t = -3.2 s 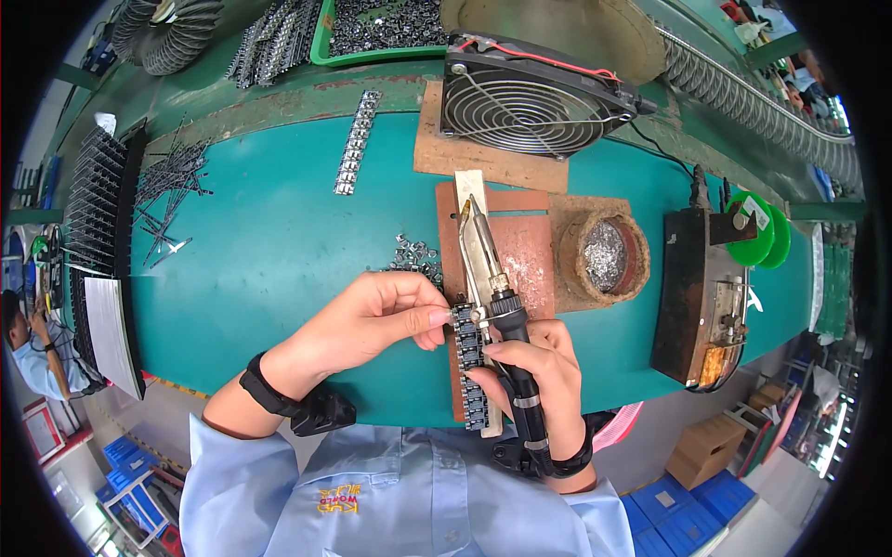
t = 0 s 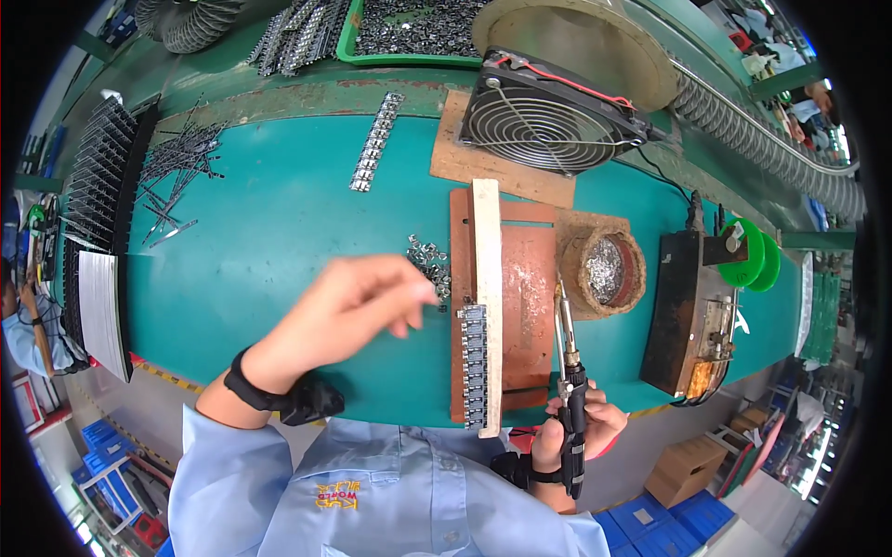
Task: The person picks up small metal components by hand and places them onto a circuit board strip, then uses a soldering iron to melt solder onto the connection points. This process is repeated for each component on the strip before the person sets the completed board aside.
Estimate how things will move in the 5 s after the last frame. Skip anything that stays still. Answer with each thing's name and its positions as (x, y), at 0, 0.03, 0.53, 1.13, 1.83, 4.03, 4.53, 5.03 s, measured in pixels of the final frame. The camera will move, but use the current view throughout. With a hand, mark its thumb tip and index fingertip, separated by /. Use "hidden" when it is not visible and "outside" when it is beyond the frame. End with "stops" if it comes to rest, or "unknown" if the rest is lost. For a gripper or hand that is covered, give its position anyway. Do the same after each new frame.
soldering iron with black handle: (573, 382) (572, 380) (571, 382) (563, 383) (559, 386) (527, 419) (578, 404) (618, 394)
small metal component: hidden hidden (398, 277) (437, 325) (454, 328) hidden hidden (461, 328)
left hand: (428, 301)/(428, 312) (420, 296)/(419, 307) (382, 281)/(382, 267) (424, 320)/(424, 319) (442, 329)/(444, 306) unknown
right hand: (544, 427)/(591, 402) (544, 427)/(591, 403) (543, 426)/(588, 402) (529, 422)/(580, 408) (526, 432)/(577, 411) (513, 459)/(550, 429) (526, 468)/(567, 428) (598, 416)/(636, 391)

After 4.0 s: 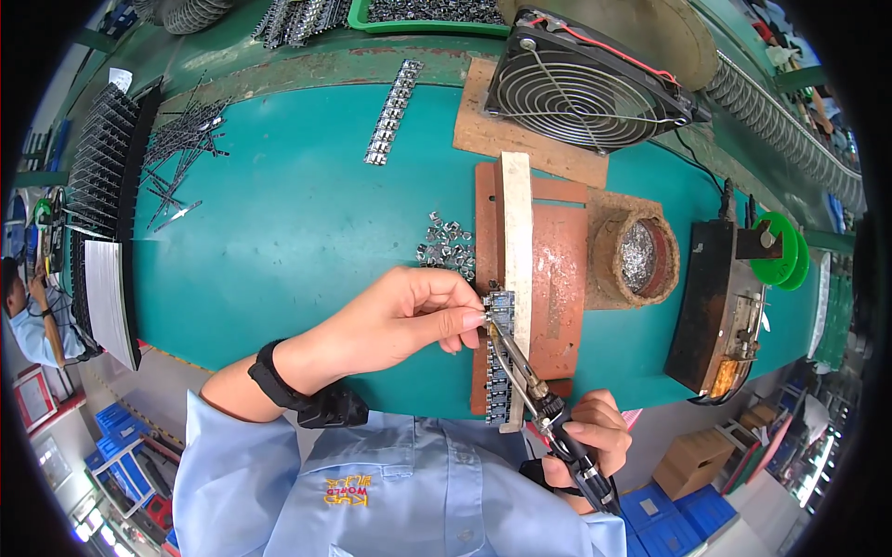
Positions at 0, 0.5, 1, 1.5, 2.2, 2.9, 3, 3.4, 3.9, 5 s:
soldering iron with black handle: (551, 414) (604, 399) (643, 390) (604, 374) (594, 369) (586, 373) (586, 373) (587, 373) (591, 397) (549, 422)
small metal component: hidden hidden hidden (424, 267) (447, 292) (474, 328) (476, 330) (479, 329) (484, 330) hidden
right hand: (533, 455)/(575, 426) (546, 465)/(591, 424) (623, 413)/(661, 387) (569, 409)/(619, 383) (553, 402)/(608, 389) (549, 413)/(602, 392) (548, 413)/(601, 392) (546, 412)/(600, 394) (558, 444)/(608, 412) (533, 463)/(571, 436)

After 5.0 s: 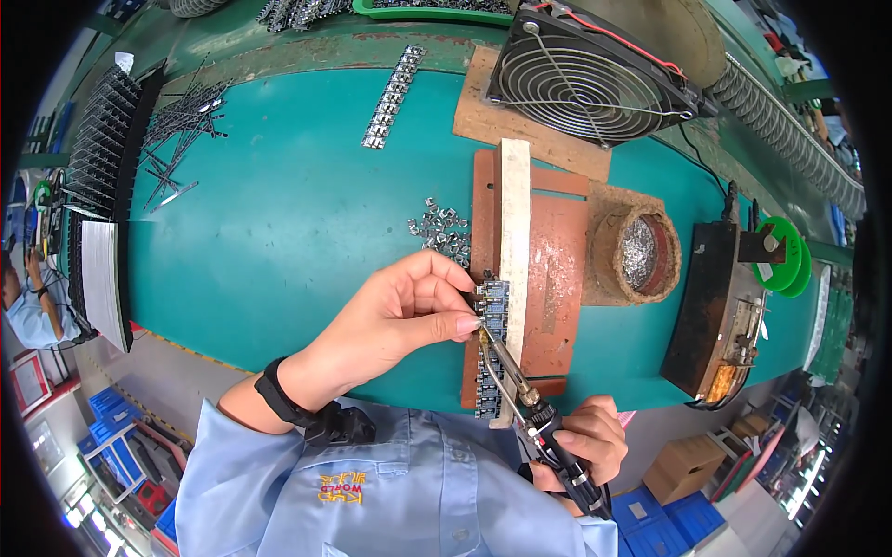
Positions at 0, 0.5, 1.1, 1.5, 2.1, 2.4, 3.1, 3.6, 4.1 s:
soldering iron with black handle: (541, 419) (548, 416) (542, 413) (582, 402) (636, 371) (635, 374) (549, 403) stops
right hand: (522, 461)/(563, 435) (528, 459)/(569, 431) (528, 457)/(566, 427) (545, 456)/(594, 425) (603, 398)/(643, 376) (605, 402)/(646, 382) (532, 457)/(576, 414) stops

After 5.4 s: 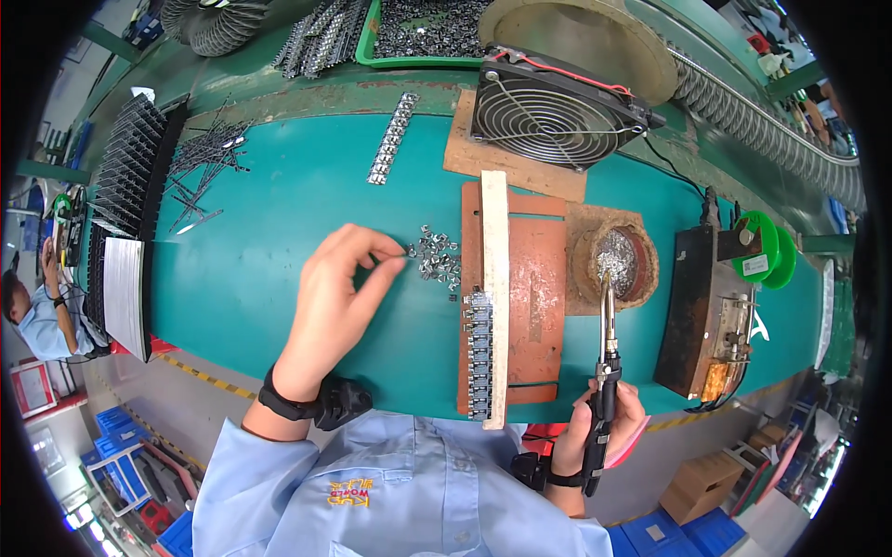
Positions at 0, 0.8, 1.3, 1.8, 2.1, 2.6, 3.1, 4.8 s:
soldering iron with black handle: (609, 370) (601, 374) (601, 374) (601, 375) (601, 376) (601, 377) (554, 421) (534, 426)
small metal component: (407, 256) (449, 327) (462, 342) (463, 341) (461, 342) (460, 342) (464, 344) (470, 343)
left hand: (397, 263)/(394, 254) (437, 334)/(441, 329) (454, 342)/(458, 308) (452, 341)/(456, 307) (455, 340)/(456, 306) (454, 343)/(455, 307) (457, 342)/(458, 308) (462, 341)/(463, 312)

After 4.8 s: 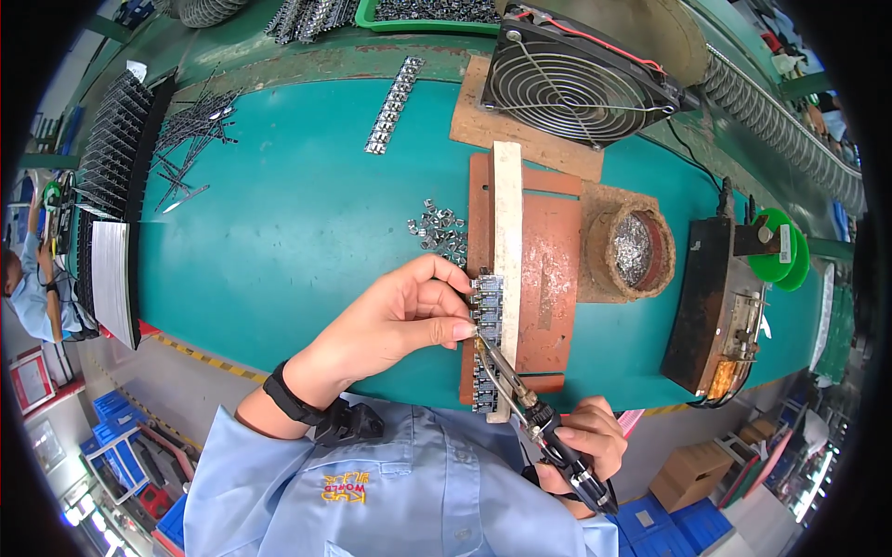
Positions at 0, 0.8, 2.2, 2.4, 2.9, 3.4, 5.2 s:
soldering iron with black handle: (539, 419) (610, 373) (611, 370) (612, 370) (610, 371) (606, 389) (542, 427)
small metal component: hidden hidden (461, 330) (466, 346) (465, 344) (470, 344) (476, 343)
left hand: (467, 328)/(468, 296) (438, 303)/(438, 274) (447, 334)/(450, 324) (457, 344)/(457, 324) (457, 342)/(457, 315) (461, 341)/(460, 311) (466, 343)/(465, 312)
right hand: (529, 463)/(564, 431) (587, 423)/(621, 385) (591, 422)/(623, 380) (588, 421)/(624, 382) (589, 423)/(623, 383) (594, 439)/(623, 394) (534, 469)/(561, 438)

